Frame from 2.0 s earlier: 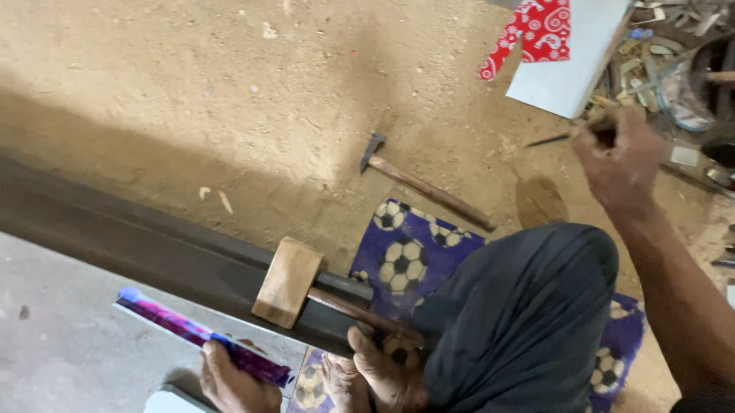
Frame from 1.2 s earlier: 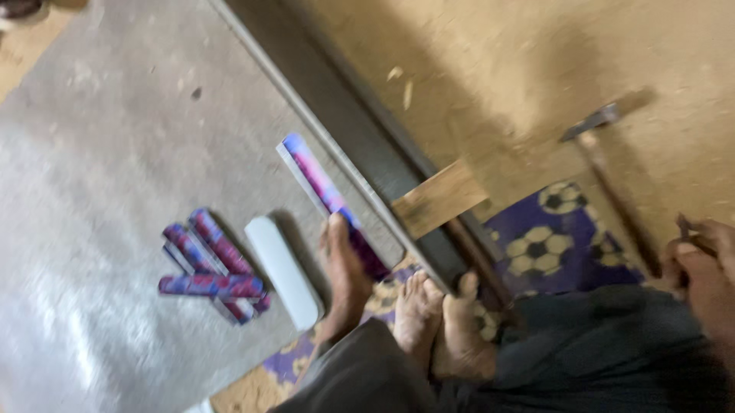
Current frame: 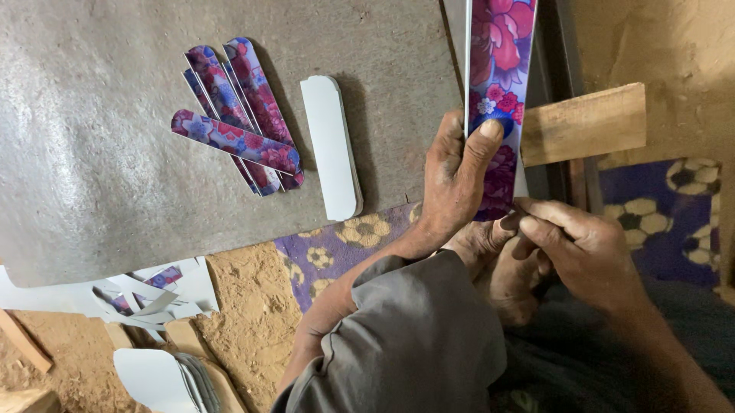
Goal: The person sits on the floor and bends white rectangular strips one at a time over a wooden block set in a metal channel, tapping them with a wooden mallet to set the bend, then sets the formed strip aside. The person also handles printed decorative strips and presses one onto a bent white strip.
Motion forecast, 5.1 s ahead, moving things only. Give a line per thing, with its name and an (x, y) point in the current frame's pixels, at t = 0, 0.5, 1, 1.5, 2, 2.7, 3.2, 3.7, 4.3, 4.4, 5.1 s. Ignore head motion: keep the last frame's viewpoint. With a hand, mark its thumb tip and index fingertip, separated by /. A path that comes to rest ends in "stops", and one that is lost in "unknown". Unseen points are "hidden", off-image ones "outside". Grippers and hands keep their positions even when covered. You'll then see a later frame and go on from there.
floral strip with blue circle: (497, 103) (507, 108) (468, 95) (478, 111) (472, 106) (478, 108) (476, 108) (471, 104) (408, 50) (416, 52) (473, 70)
left hand: (493, 124)/(498, 122) (498, 128)/(500, 130) (464, 110)/(483, 113) (468, 119)/(489, 121) (463, 117)/(481, 116) (467, 122)/(483, 132) (468, 121)/(483, 118) (462, 115)/(477, 124) (398, 64)/(421, 67) (411, 70)/(434, 73) (470, 90)/(489, 83)
right hand: (529, 223)/(516, 206) (531, 222)/(518, 206) (549, 222)/(538, 202) (526, 241)/(512, 220) (528, 234)/(515, 215) (527, 232)/(516, 213) (529, 230)/(518, 211) (526, 226)/(516, 207) (574, 183)/(563, 152) (539, 198)/(524, 171) outside

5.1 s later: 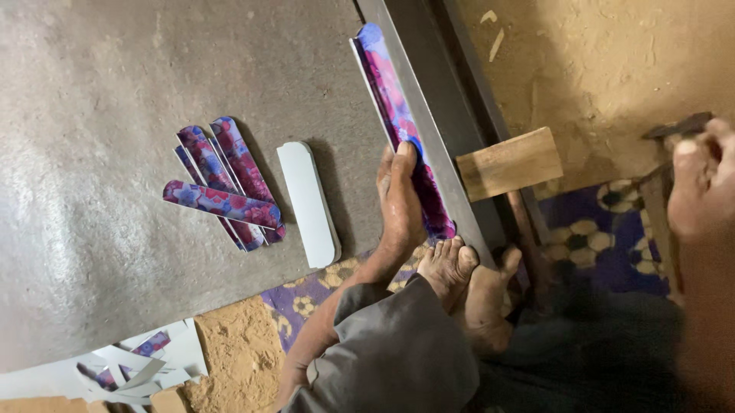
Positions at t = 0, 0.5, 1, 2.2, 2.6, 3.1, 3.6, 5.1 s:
wooden mallet: (511, 180) (511, 180) (511, 180) (527, 172) (622, 178) (610, 186) stops
floral strip with blue circle: (404, 135) (470, 135) (491, 111) (464, 139) (466, 134) (434, 94) (450, 116) hidden
floral strip with pale star flower and white back: hidden hidden (490, 109) (458, 137) (460, 133) (422, 99) (373, 139) (224, 185)
white strip with floral reverse: (308, 204) (308, 204) (308, 204) (308, 204) (308, 204) (308, 204) (308, 204) (304, 183)
left hand: (404, 151)/(419, 144) (463, 147)/(497, 139) (510, 158)/(461, 90) (477, 175)/(433, 112) (474, 174)/(435, 112) (428, 132)/(404, 108) (348, 140)/(370, 142) (321, 187)/(289, 170)
right hand: (684, 147)/(690, 137) (503, 232)/(467, 227) (478, 213)/(488, 205) (519, 224)/(538, 192) (535, 210)/(558, 182) (435, 159)/(444, 126) (449, 157)/(454, 134) (517, 116)/(522, 116)

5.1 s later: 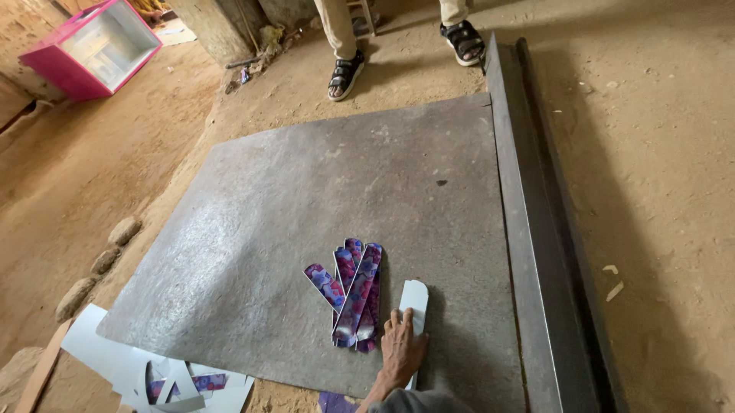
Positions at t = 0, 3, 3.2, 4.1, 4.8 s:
white strip with floral reverse: (411, 327) (427, 328) (471, 321) (519, 357) (523, 369)
left hand: (426, 337)/(408, 310) (422, 308)/(420, 304) (458, 311)/(461, 304) (516, 317)/(507, 286) (509, 307)/(512, 274)

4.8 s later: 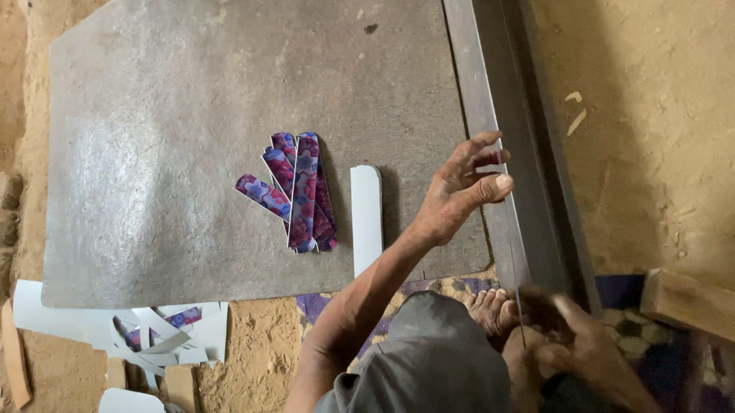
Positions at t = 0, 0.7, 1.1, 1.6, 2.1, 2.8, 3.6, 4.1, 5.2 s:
wooden mallet: (695, 319) (695, 319) (695, 319) (695, 319) (696, 323) (693, 151) (636, 163) (712, 216) (572, 111)
white strip with floral reverse: (512, 235) (565, 256) (511, 163) (479, 168) (467, 130) (478, 117) (481, 122) (488, 129) (490, 172)
left hand: (502, 181)/(496, 133) (588, 273)/(594, 238) (500, 133)/(529, 131) (502, 230)/(495, 216) (487, 175)/(471, 167) (493, 164)/(482, 155) (494, 166)/(486, 156) (497, 164)/(495, 155) (479, 127)/(480, 124)
right hand: (523, 344)/(524, 288) (505, 239)/(527, 213) (549, 237)/(543, 228) (522, 240)/(524, 229) (645, 386)/(669, 390) (667, 284)/(644, 289) (630, 273)/(622, 281) (646, 270)/(613, 277) (519, 207)/(537, 213)

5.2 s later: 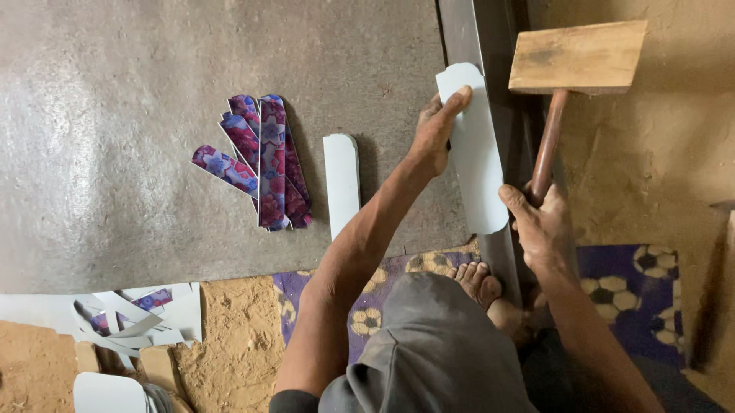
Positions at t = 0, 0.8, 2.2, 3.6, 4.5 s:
wooden mallet: (568, 80) (703, 247) (705, 90) (638, 102) (686, 268)
white strip with floral reverse: (475, 149) (478, 145) (481, 145) (471, 121) (477, 119)
left hand: (465, 97)/(465, 91) (470, 97)/(439, 73) (473, 94)/(455, 75) (474, 117)/(472, 120) (479, 120)/(475, 122)
right hand: (506, 190)/(524, 194) (722, 232)/(696, 200) (636, 165)/(597, 182) (609, 213)/(586, 234) (686, 254)/(650, 247)

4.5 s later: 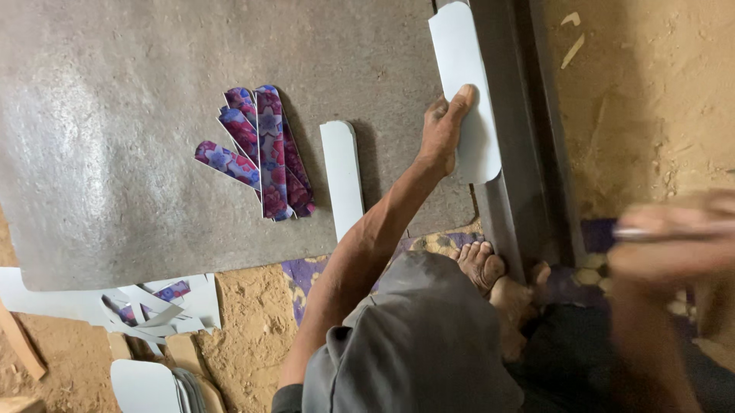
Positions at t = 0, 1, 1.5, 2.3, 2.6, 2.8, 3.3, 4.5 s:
wooden mallet: (678, 234) (720, 154) (625, 131) (708, 139) (703, 216) (586, 119) (546, 133) (550, 148)
white strip with floral reverse: (466, 94) (472, 107) (480, 144) (489, 185) (490, 188) (489, 190) (439, 199) (435, 196)
left hand: (467, 95)/(466, 97) (472, 108)/(475, 113) (480, 148)/(483, 153) (489, 188)/(498, 187) (489, 192)/(498, 194) (486, 190)/(493, 189) (435, 186)/(450, 174) (494, 220)/(487, 163)
right hand: (680, 220)/(644, 215) (667, 247)/(621, 255) (617, 231)/(591, 251) (676, 234)/(626, 233) (691, 225)/(636, 223) (581, 217)/(569, 245) (533, 187)/(528, 179) (555, 238)/(569, 229)

